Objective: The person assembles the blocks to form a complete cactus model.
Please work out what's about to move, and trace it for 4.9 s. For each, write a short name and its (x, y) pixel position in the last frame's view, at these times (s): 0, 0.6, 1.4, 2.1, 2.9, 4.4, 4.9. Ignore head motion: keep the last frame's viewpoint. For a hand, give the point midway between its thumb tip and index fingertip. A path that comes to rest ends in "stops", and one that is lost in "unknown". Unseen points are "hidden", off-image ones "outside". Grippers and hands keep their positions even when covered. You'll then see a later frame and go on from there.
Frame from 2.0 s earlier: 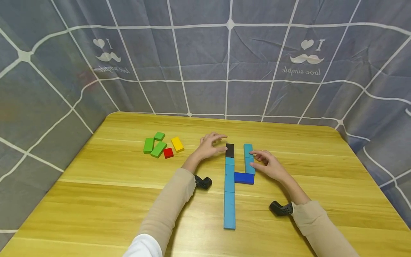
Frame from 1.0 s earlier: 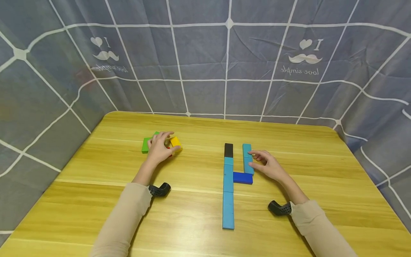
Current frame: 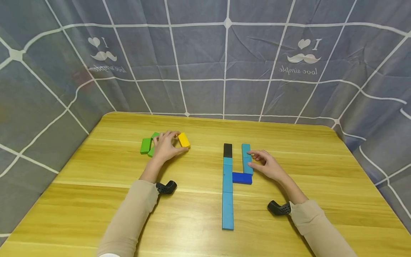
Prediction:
yellow rectangular block: (184, 140) (210, 135) (222, 134) (223, 135) (229, 136) stops
left hand: (182, 141) (209, 135) (220, 134) (219, 132) (224, 134) (211, 130) (188, 141)

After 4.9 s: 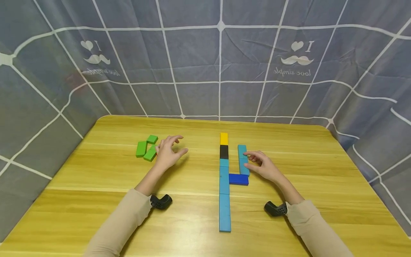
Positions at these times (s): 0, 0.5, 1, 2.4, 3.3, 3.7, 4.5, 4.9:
small red square block: (161, 156) (161, 156) (161, 156) (199, 136) (211, 131) (214, 131) (220, 129) (223, 130)
left hand: (183, 143) (164, 155) (159, 157) (196, 137) (209, 131) (212, 131) (220, 131) (222, 131)

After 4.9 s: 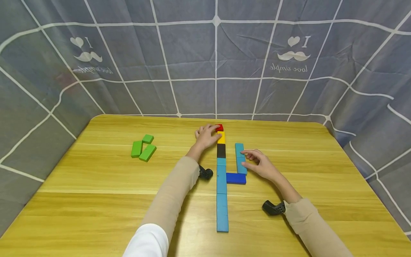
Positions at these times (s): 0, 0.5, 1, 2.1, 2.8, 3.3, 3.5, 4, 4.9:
left hand: (218, 130) (219, 130) (219, 131) (218, 130) (192, 134) (164, 148) (152, 153) (142, 158) (143, 155)

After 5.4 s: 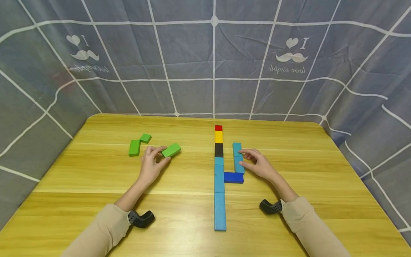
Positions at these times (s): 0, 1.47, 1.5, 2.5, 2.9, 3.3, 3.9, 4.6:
green rectangular block: (171, 151) (205, 156) stops
green rectangular block: (134, 148) (134, 148) (134, 148) (134, 148) (134, 148) (134, 148) (135, 148) (160, 141)
left hand: (166, 153) (200, 156) (200, 156) (180, 146) (140, 142) (130, 147) (131, 148) (156, 142)

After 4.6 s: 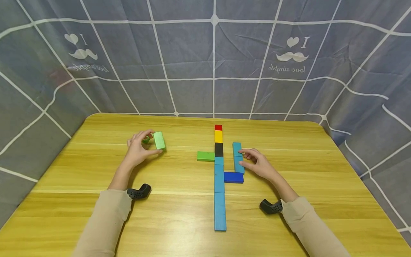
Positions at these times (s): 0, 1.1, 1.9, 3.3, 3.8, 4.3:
green rectangular block: (159, 141) (197, 141) (199, 142) (200, 147) stops
left hand: (155, 142) (195, 141) (194, 139) (192, 135) (162, 130) (141, 140)

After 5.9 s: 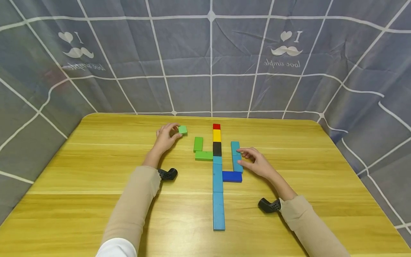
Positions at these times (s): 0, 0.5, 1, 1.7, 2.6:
small green square block: (182, 130) (195, 131) (198, 132) stops
left hand: (178, 130) (192, 131) (194, 131) stops

